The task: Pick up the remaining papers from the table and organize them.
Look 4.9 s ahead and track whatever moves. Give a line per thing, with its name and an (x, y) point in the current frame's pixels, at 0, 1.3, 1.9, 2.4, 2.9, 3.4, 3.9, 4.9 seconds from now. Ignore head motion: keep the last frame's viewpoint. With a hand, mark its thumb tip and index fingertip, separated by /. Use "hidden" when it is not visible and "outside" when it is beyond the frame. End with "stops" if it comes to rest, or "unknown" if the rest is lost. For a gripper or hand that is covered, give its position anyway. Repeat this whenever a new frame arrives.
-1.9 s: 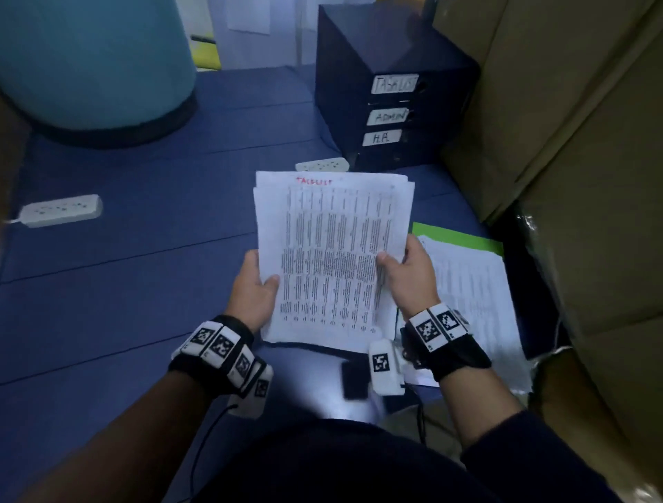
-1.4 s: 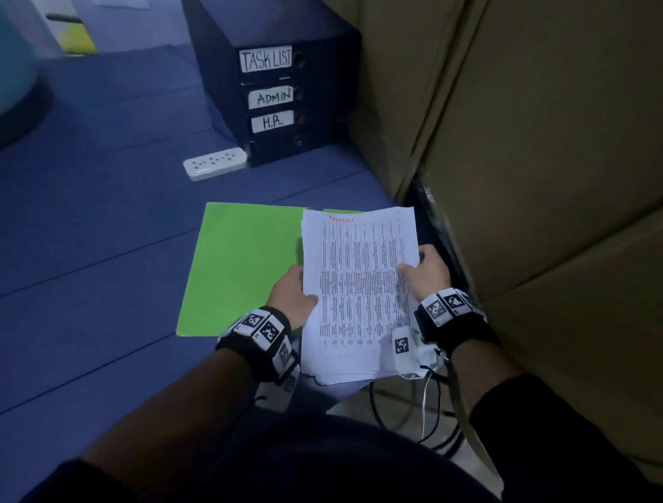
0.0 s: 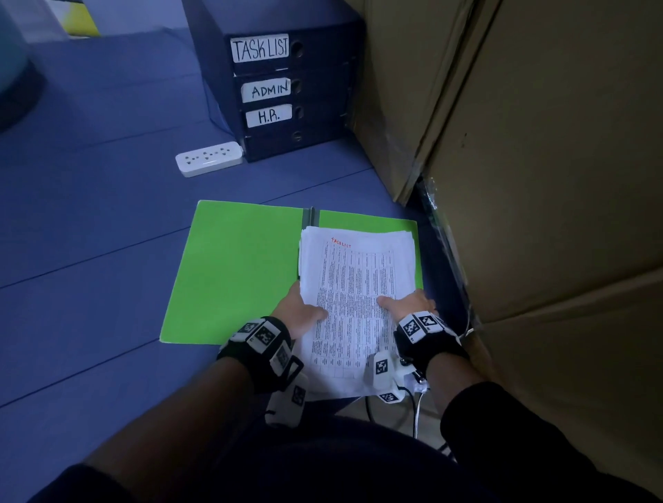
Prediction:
stack of printed papers: (355, 306) (105, 312) outside outside outside outside outside (19, 359)
left hand: (327, 319)/(317, 290) (44, 345)/(28, 326) outside outside outside outside outside outside
right hand: (379, 300)/(417, 298) (184, 306)/(184, 283) (21, 406)/(81, 328) (20, 382)/(77, 323) (62, 377)/(68, 331) (30, 348)/outside (14, 294)/(67, 177) (82, 353)/(121, 309)

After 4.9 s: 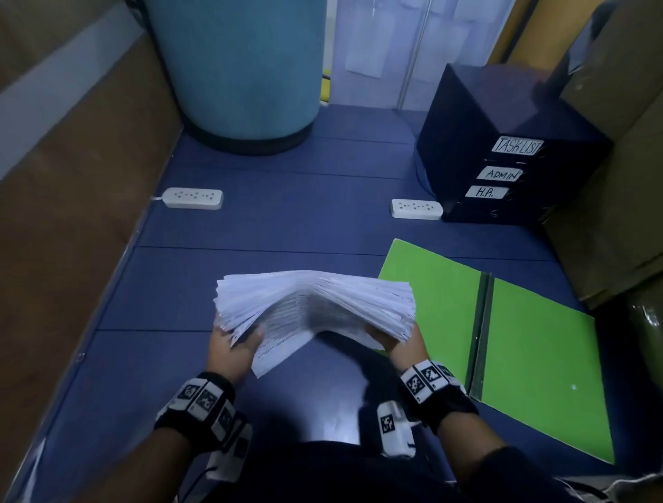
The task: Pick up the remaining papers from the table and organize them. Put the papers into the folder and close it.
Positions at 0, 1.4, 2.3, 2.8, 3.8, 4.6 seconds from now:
stack of printed papers: (314, 306) (325, 280) (315, 305) (345, 300) (330, 292) (436, 307)
green folder: (483, 334) (483, 334) (483, 334) (483, 334) (436, 322) (354, 311)
left hand: (265, 328)/(248, 307) (282, 288)/(274, 266) (278, 311)/(281, 306) (303, 319)/(293, 283) (300, 316)/(289, 288) (390, 318)/(390, 279)
right hand: (362, 320)/(375, 300) (385, 239)/(434, 174) (346, 334)/(349, 316) (385, 319)/(381, 299) (416, 374)/(405, 347) (467, 334)/(455, 311)

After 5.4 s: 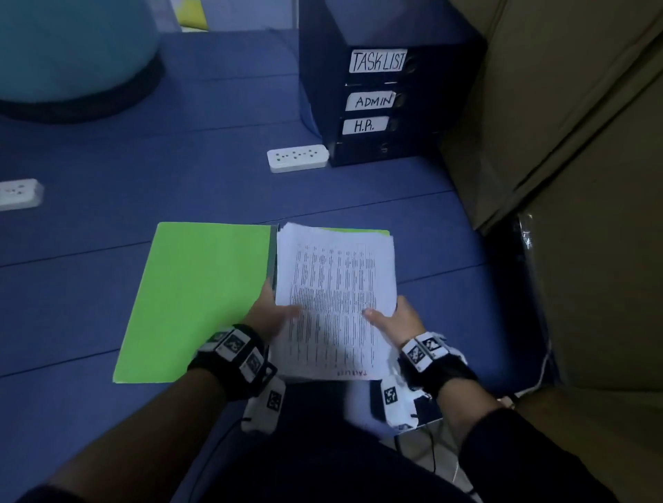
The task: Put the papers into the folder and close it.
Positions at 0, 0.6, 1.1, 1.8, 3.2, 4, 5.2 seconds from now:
stack of printed papers: (335, 301) (332, 293) (335, 293) (335, 297) (339, 283) (395, 295) (406, 249)
green folder: (233, 296) (233, 296) (233, 296) (233, 296) (229, 280) (335, 288) (346, 272)
left hand: (309, 306)/(283, 284) (292, 296)/(290, 263) (306, 351)/(281, 283) (300, 340)/(276, 300) (202, 327)/(207, 274) (315, 324)/(283, 279) (324, 321)/(308, 272)
right hand: (362, 306)/(379, 301) (368, 295)/(387, 277) (358, 371)/(394, 300) (367, 337)/(395, 301) (293, 321)/(286, 266) (400, 332)/(389, 313) (365, 352)/(371, 295)

